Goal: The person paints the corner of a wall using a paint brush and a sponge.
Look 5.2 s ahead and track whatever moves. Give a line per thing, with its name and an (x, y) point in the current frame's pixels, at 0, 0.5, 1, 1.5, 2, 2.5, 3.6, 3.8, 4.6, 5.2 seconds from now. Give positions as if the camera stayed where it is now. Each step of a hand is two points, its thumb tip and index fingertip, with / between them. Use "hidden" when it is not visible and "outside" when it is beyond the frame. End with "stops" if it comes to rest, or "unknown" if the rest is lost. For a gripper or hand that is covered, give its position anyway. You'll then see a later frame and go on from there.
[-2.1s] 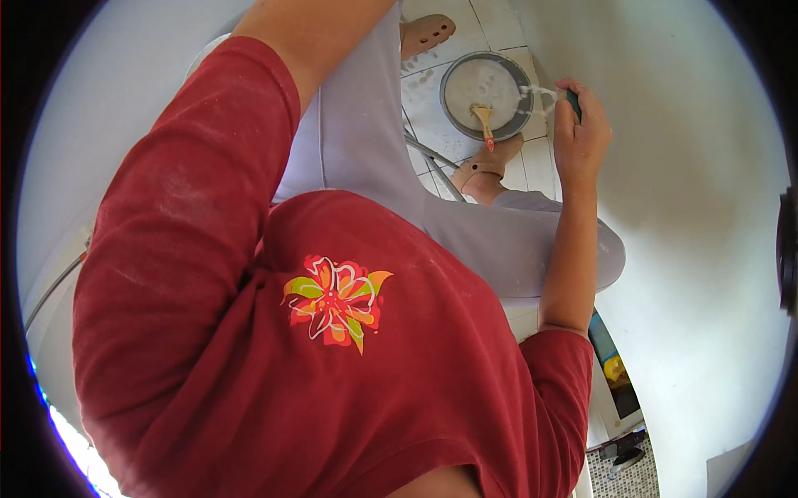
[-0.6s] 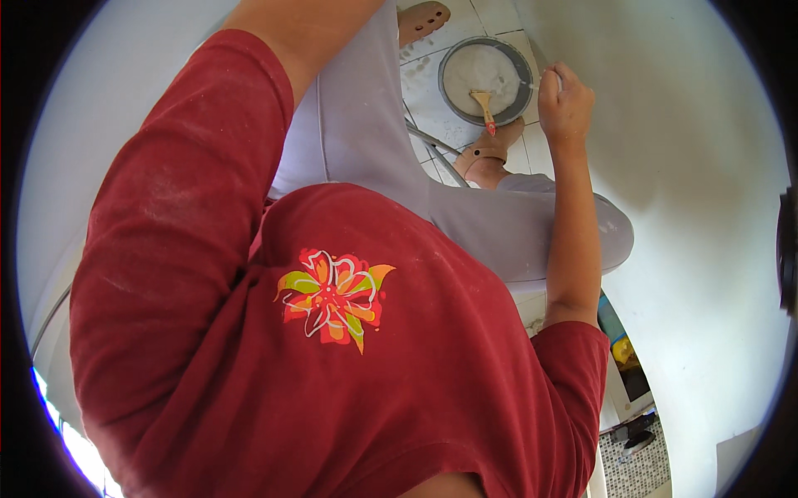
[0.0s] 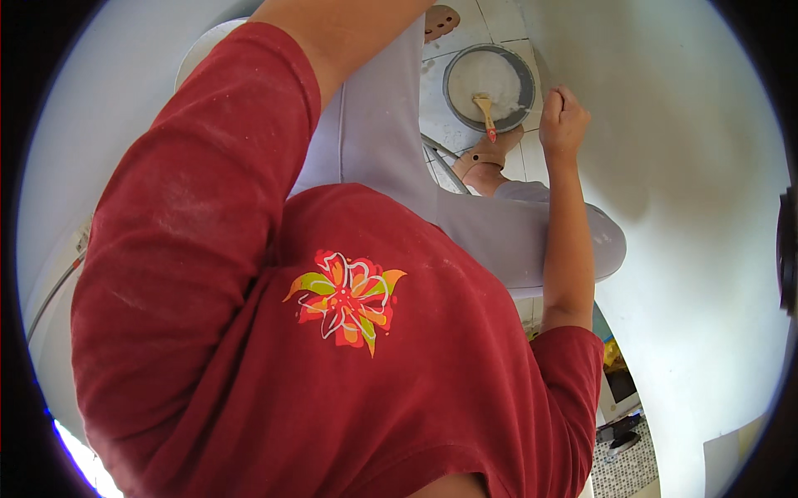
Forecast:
wooden paint brush with red tip: (485, 110) (502, 115) (482, 108) (510, 115) (539, 136) (554, 136) (561, 83) (568, 79) (588, 97) (593, 94)
round yellow and green sponge: (562, 105) (516, 121) (486, 108) (521, 122) (564, 137) (587, 131) (553, 118) (556, 112) (550, 135) (551, 126)
left hand: outside outside outside outside (509, 123)/(537, 111) (530, 126)/(535, 117) (550, 87)/(544, 83) (557, 85)/(554, 80) (578, 99)/(577, 98) (582, 106)/(585, 103)
right hand: (553, 93)/(547, 93) (501, 112)/(513, 117) (477, 118)/(497, 106) (529, 133)/(532, 116) (559, 154)/(561, 132) (574, 142)/(576, 120) (532, 112)/(541, 109) (531, 104)/(535, 97) (544, 112)/(540, 82) (548, 112)/(548, 101)

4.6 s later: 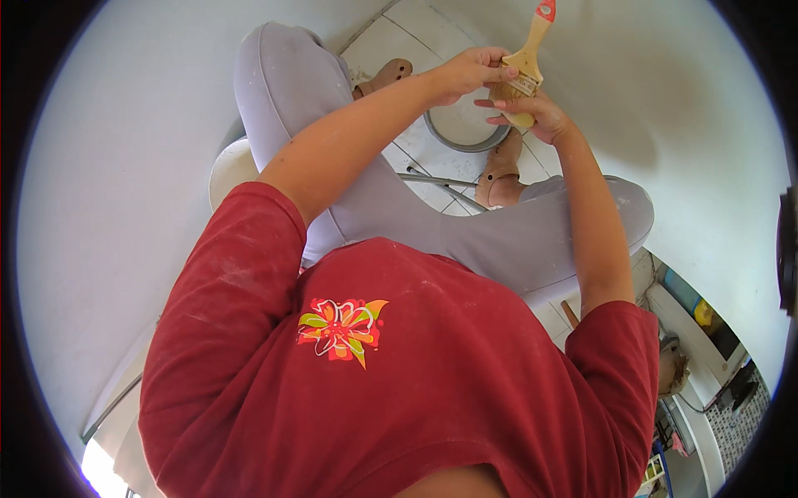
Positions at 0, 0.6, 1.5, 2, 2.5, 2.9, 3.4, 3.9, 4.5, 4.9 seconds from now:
wooden paint brush with red tip: (525, 62) (527, 57) (476, 50) (482, 72) (493, 70) (490, 72) (494, 47) (511, 74) (550, 65) (539, 84)
round yellow and green sponge: (521, 118) (517, 110) (511, 99) (493, 129) (490, 118) (488, 111) (513, 100) (533, 98) (565, 97) (553, 132)
left hand: (519, 71)/(523, 70) (525, 74)/(531, 70) outside/(484, 18) (489, 5)/(485, 41) (522, 11)/(493, 45) (535, 51)/(498, 70) (521, 30)/(505, 49) (542, 81)/(519, 68) (489, 8)/(468, 8) (532, 15)/(516, 44)
right hand: (498, 101)/(489, 77) (509, 99)/(503, 89) (491, 108)/(493, 98) (474, 120)/(459, 106) (477, 101)/(473, 92) (464, 119)/(472, 76) (511, 112)/(510, 97) (502, 73)/(506, 63) (572, 76)/(572, 73) (566, 96)/(561, 90)

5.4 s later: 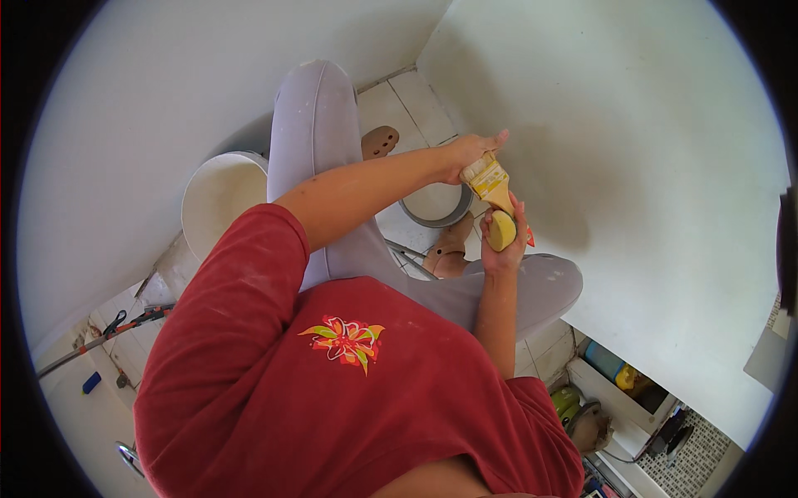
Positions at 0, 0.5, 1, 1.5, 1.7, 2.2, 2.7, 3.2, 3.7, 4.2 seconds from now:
wooden paint brush with red tip: (495, 190) (486, 205) (475, 196) (522, 190) (512, 194) (493, 207) (493, 214) (482, 227) (467, 231) (505, 217)
round yellow and green sponge: (501, 230) (490, 234) (488, 258) (486, 249) (483, 261) (482, 278) (497, 287) (489, 299) (469, 304) (496, 282)
left hand: (509, 130)/(490, 155) (486, 171)/(477, 190) (488, 138)/(471, 153) (499, 145)/(491, 167) (522, 175)/(525, 187) (515, 186)/(516, 185) (505, 178)/(513, 175) (518, 187)/(500, 197) (514, 188)/(485, 190) (516, 198)/(505, 216)
right hand: (526, 206)/(504, 189) (510, 207)/(496, 197) (493, 220)/(479, 215) (499, 215)/(492, 215) (485, 227)/(480, 229) (476, 243)/(478, 254) (488, 247)/(491, 258) (471, 268)/(475, 274) (452, 269)/(453, 278) (496, 238)/(491, 250)

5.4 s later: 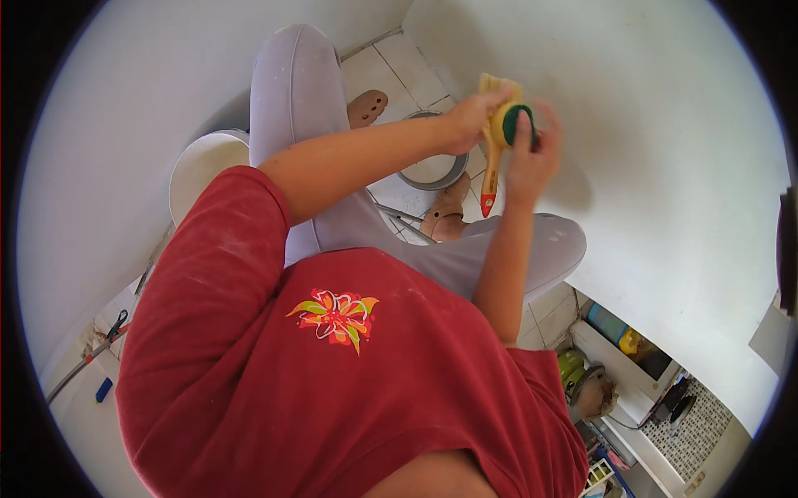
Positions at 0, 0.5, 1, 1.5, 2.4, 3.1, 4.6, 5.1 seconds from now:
wooden paint brush with red tip: (494, 137) (480, 129) (492, 147) (515, 163) (468, 310) (466, 312) (525, 401) (527, 387)
round yellow and green sponge: (514, 126) (503, 167) (486, 174) (514, 202) (461, 317) (463, 322) (511, 407) (512, 395)
left hand: (500, 83)/(515, 102) (496, 79)/(515, 95) (525, 133)/(532, 104) (531, 144)/(532, 131) (405, 173)/(405, 153) (399, 137)/(391, 125) (371, 43)/(376, 20) (304, 47)/(301, 18)
right hand: (532, 126)/(528, 121) (508, 167)/(497, 163) (518, 156)/(470, 167) (507, 195)/(496, 198) (470, 319)/(471, 322) (467, 315)/(463, 318) (507, 399)/(509, 407) (505, 399)/(510, 405)

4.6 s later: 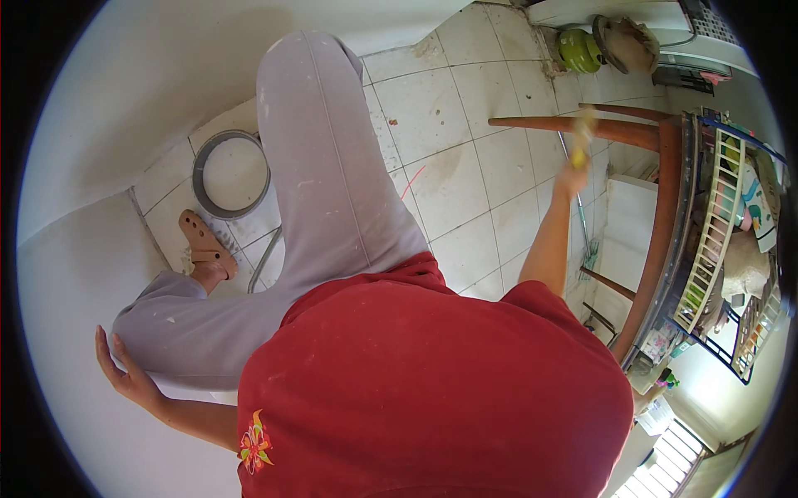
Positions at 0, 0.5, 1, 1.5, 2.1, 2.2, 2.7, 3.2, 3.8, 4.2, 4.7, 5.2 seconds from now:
wooden paint brush with red tip: (581, 139) (566, 126) (602, 179) (574, 150) (360, 193) (362, 201) (327, 160) (95, 194) (162, 195) (90, 280) (216, 416) (264, 329)
round yellow and green sponge: (579, 159) (566, 147) (602, 179) (576, 168) (424, 202) (431, 206) (409, 181) (133, 162) (173, 167) (135, 250) (166, 258) (242, 167)
left hand: (110, 338)/(97, 328) (127, 366)/(112, 358) (136, 350)/(116, 356) (133, 352)/(117, 358) (298, 208)/(280, 134) (297, 205)/(281, 134) (206, 170)/(167, 136) (124, 235)/(118, 232) (104, 224)/(100, 220) (124, 335)/(139, 276) (227, 413)/(233, 409) (278, 337)/(278, 335)
right hand: (566, 158)/(577, 160) (565, 159)/(577, 156) (593, 171)/(600, 177) (572, 160)/(581, 168) (420, 191)/(388, 196) (421, 198)/(396, 203) (383, 184)/(377, 165) (129, 203)/(123, 157) (173, 190)/(182, 171) (128, 271)/(126, 238) (164, 283)/(148, 238) (227, 187)/(223, 153)

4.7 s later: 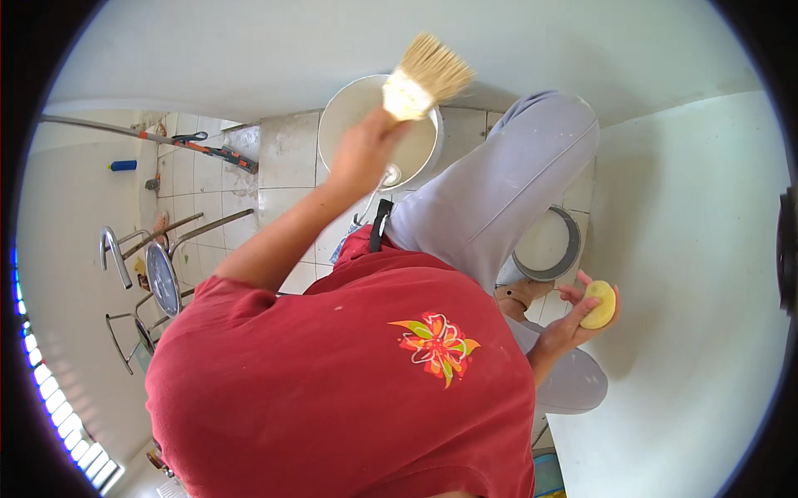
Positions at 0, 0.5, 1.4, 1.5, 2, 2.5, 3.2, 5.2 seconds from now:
wooden paint brush with red tip: (407, 100) (387, 143) (364, 138) (357, 137) (301, 73) outside (684, 79) (680, 115)
round yellow and green sponge: (598, 304) (578, 346) (568, 334) (580, 329) (604, 284) (578, 277) (581, 237) (565, 241)
left hand: (406, 126)/(396, 126) (373, 153)/(372, 151) (343, 142)/(347, 147) (334, 144)/(340, 148) (293, 107)/(305, 100) (643, 15)/(655, 11) (665, 88)/(668, 85) (666, 116)/(660, 110)
right hand: (596, 299)/(612, 285) (578, 333)/(589, 330) (564, 322)/(581, 317) (575, 317)/(594, 312) (595, 272)/(621, 262) (571, 268)/(598, 263) (570, 243)/(597, 232) (558, 239)/(573, 231)

